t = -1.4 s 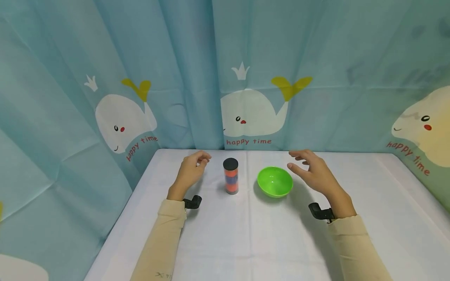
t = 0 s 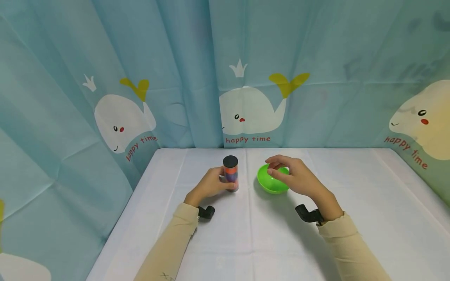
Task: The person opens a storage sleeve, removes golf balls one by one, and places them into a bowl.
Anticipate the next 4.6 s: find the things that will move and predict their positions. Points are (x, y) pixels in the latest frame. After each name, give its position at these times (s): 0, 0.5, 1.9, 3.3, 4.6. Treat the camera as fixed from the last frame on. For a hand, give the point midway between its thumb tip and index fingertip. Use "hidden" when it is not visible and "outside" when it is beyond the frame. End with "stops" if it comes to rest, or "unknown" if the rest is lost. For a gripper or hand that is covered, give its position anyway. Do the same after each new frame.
clear plastic tube: (231, 176) (237, 173) (248, 173) (247, 171) (245, 172)
black round cap: (231, 162) (242, 161) (267, 169) (266, 168) (264, 168)
orange golf ball: (231, 169) (239, 169) (258, 170) stops
blue golf ball: (231, 177) (235, 176) (245, 172) stops
orange golf ball: (233, 186) hidden (234, 175) stops
left hand: (235, 180) (240, 179) (246, 175) stops

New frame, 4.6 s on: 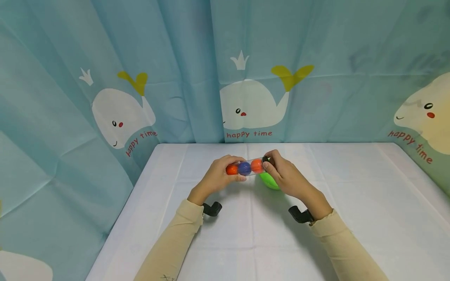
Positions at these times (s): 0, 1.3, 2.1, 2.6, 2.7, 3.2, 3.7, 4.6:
clear plastic tube: (246, 168) (239, 161) (233, 157) (233, 157) (233, 157) (234, 157) (236, 160) (245, 163)
black round cap: (266, 164) (264, 161) (249, 188) (245, 197) (245, 198) stops
orange golf ball: (257, 165) (249, 157) (243, 152) (243, 152) (244, 152) (244, 153) (246, 157) (258, 163)
blue golf ball: (244, 168) (237, 161) (231, 158) (231, 158) (231, 158) (232, 159) (234, 160) (243, 163)
orange golf ball: (232, 169) (226, 165) (221, 163) (221, 163) (221, 163) (222, 163) (223, 163) (232, 162)
left hand: (246, 170) (238, 163) (232, 159) (232, 159) (232, 160) (233, 160) (235, 161) (245, 164)
right hand: (263, 161) (263, 162) (246, 190) (245, 200) (245, 201) (244, 202) (247, 189) (266, 165)

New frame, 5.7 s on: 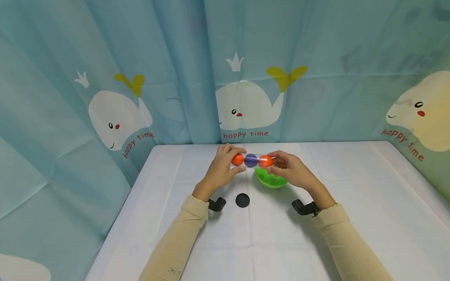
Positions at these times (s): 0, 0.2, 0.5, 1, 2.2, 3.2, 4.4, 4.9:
orange golf ball: (265, 162) (266, 162) (266, 164) (267, 164) (272, 161) (275, 161) (273, 168) (272, 172)
blue golf ball: (251, 161) (251, 161) (251, 161) (252, 162) (250, 160) (241, 159) stops
right hand: (266, 164) (266, 164) (266, 165) (266, 165) (273, 161) (274, 162) (273, 169) (273, 172)

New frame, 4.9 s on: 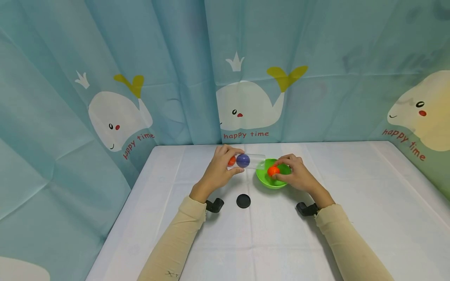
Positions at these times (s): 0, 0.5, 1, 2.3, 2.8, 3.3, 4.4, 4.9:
blue golf ball: (243, 161) (243, 161) (244, 160) (265, 162) (266, 162) (268, 162) (271, 161) (274, 160)
orange golf ball: (231, 161) (232, 161) (232, 160) (251, 161) stops
right hand: (274, 172) (277, 168) (274, 163) (266, 164) (267, 164) (269, 164) (271, 163) (274, 162)

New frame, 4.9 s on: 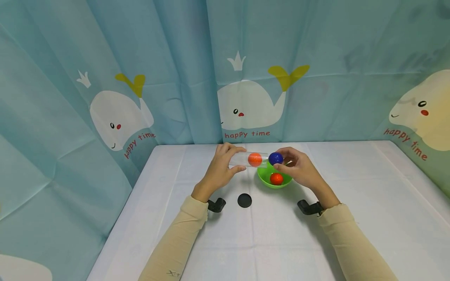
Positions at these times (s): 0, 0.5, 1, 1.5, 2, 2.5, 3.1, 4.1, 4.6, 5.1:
blue golf ball: (276, 159) (278, 158) (279, 161) (278, 163) (279, 164) (268, 172) stops
orange golf ball: (255, 159) (255, 159) (254, 159) (254, 159) (254, 160) (254, 160) (255, 160) (260, 161) (269, 162) (270, 161)

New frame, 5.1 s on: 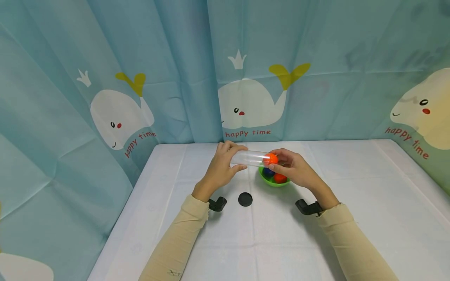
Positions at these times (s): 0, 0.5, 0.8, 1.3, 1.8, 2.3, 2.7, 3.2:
clear plastic tube: (250, 158) (248, 158) (247, 155) (246, 154) (244, 151) (238, 149) (236, 149) (235, 152)
orange golf ball: (271, 160) (274, 159) (277, 157) (282, 159) (282, 161) (282, 163) (280, 169) (280, 169)
left hand: (247, 158) (246, 157) (245, 156) (245, 156) (242, 154) (239, 152) (237, 151) (236, 157)
right hand: (268, 161) (270, 161) (275, 160) (281, 161) (282, 163) (281, 163) (283, 160) (284, 159)

